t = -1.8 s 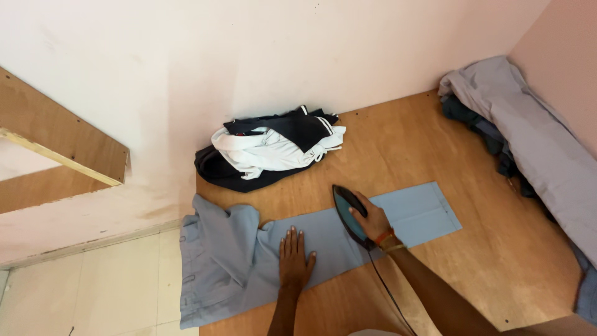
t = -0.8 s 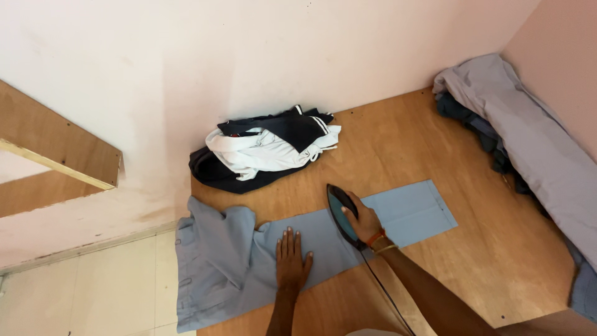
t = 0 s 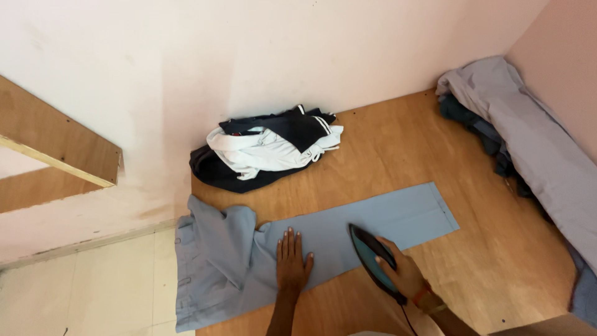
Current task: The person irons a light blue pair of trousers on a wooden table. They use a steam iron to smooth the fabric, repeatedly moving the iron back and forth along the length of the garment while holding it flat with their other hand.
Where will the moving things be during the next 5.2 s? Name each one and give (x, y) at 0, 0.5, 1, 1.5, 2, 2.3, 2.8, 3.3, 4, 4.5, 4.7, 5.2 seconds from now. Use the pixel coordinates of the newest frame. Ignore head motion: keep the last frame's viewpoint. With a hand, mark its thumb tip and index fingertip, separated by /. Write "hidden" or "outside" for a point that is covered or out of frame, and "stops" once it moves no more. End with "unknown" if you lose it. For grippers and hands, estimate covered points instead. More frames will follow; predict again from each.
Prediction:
black and teal steam iron: (375, 261) (338, 214) (366, 267) (339, 216) (353, 250) (360, 267) (331, 208) (360, 257) (340, 214) (366, 260) (368, 264) (343, 211)
right hand: (378, 257)/(379, 237) (334, 204)/(340, 186) (369, 263)/(371, 242) (338, 208)/(344, 190) (356, 246)/(360, 226) (362, 264)/(365, 243) (327, 199)/(335, 181) (361, 253)/(366, 231) (337, 205)/(344, 188) (367, 256)/(372, 233) (370, 259)/(374, 237) (341, 201)/(347, 184)

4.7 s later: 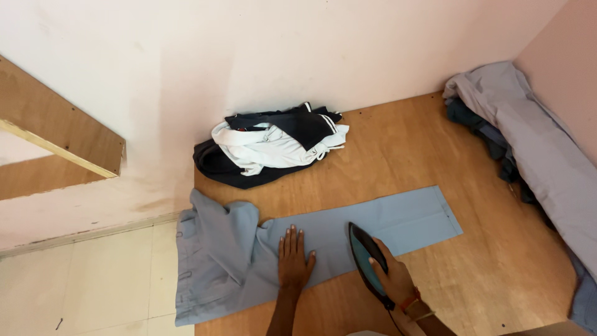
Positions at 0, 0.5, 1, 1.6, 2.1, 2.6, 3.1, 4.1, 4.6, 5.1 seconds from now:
black and teal steam iron: (369, 263) (345, 209) (367, 255) (359, 221) (371, 249) (371, 226) (380, 234) (407, 238) (411, 228) (408, 209)
left hand: (313, 251)/(300, 231) (313, 251)/(300, 231) (312, 251)/(299, 230) (312, 253)/(299, 232) (311, 252)/(298, 231) (311, 252)/(298, 231) (312, 251)/(298, 230) (325, 258)/(298, 229) (328, 267)/(297, 230) (328, 269)/(298, 228)
right hand: (372, 258)/(376, 237) (344, 199)/(351, 182) (370, 251)/(375, 229) (358, 211)/(365, 195) (374, 244)/(379, 222) (369, 218)/(376, 199) (379, 226)/(385, 205) (408, 228)/(417, 209) (412, 220)/(418, 201) (408, 198)/(416, 181)

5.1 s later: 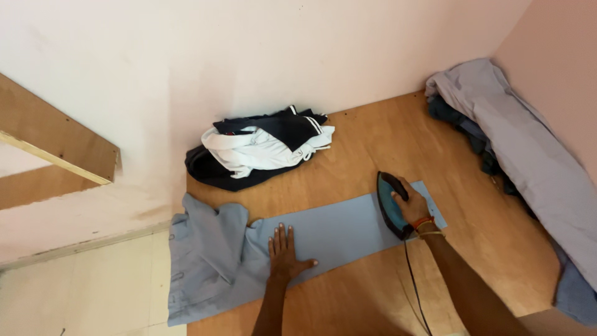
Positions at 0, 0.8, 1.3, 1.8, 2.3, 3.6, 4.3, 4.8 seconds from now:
black and teal steam iron: (394, 204) (393, 212) (396, 219) (404, 239) (391, 203) (342, 246) (305, 236) (313, 236)
left hand: (317, 265)/(288, 226) (317, 263)/(288, 225) (318, 263)/(288, 225) (317, 263)/(287, 225) (316, 259)/(288, 227) (242, 287)/(233, 271) (249, 288)/(232, 273) (249, 289)/(232, 274)
right hand: (393, 193)/(401, 177) (393, 201)/(398, 184) (397, 210)/(403, 193) (403, 228)/(409, 209) (389, 192)/(393, 176) (334, 248)/(343, 241) (294, 230)/(302, 226) (303, 229)/(310, 221)

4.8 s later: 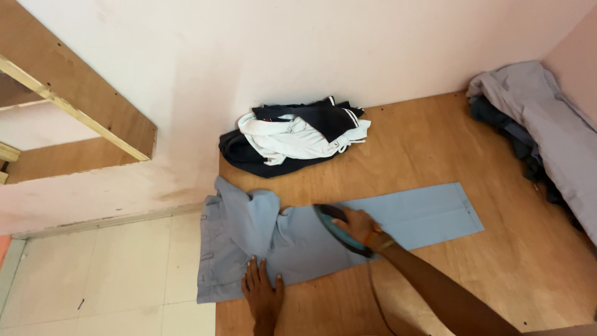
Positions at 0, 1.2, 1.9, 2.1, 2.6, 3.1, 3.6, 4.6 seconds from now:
black and teal steam iron: (343, 229) (358, 226) (447, 209) (442, 227) (408, 217) (404, 223) (398, 235) (386, 234)
left hand: (278, 276)/(262, 259) (327, 234)/(322, 216) (333, 234)/(324, 216) stops
right hand: (334, 221)/(340, 214) (354, 218)/(368, 218) (447, 193)/(461, 202) (441, 214)/(453, 221) (405, 204)/(418, 211) (401, 210)/(414, 217) (394, 223)/(407, 230) (380, 222)/(393, 229)

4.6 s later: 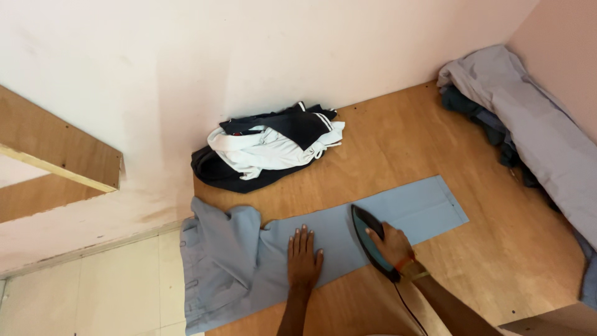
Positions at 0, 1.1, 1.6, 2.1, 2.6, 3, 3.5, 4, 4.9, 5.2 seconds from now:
black and teal steam iron: (374, 241) (361, 238) (368, 244) (370, 248) (360, 228) (381, 267) (361, 225) (374, 261) (412, 259) (529, 207)
right hand: (367, 229)/(380, 233) (355, 226)/(368, 228) (363, 233)/(375, 233) (363, 236)/(377, 238) (353, 217)/(363, 217) (375, 257)/(389, 261) (354, 215)/(367, 217) (368, 250)/(381, 253) (412, 244)/(411, 243) (512, 231)/(519, 225)

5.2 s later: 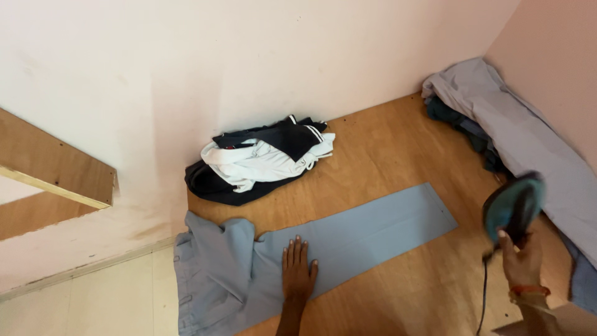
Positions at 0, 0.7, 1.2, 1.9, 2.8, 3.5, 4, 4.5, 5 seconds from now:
left hand: (314, 259)/(304, 241) (312, 265)/(300, 244) (194, 287)/(178, 295) (194, 243)/(201, 241) (239, 239)/(238, 236) (263, 224)/(235, 238) (249, 230)/(247, 235) (242, 227)/(242, 233) (369, 229)/(365, 215)
right hand: (499, 233)/(506, 227) (502, 224)/(509, 220) (496, 255)/(536, 251) (503, 253)/(524, 245) (484, 252)/(487, 243) (479, 245)/(478, 238) (473, 244)/(474, 237) (479, 246)/(477, 238) (469, 238)/(469, 232)

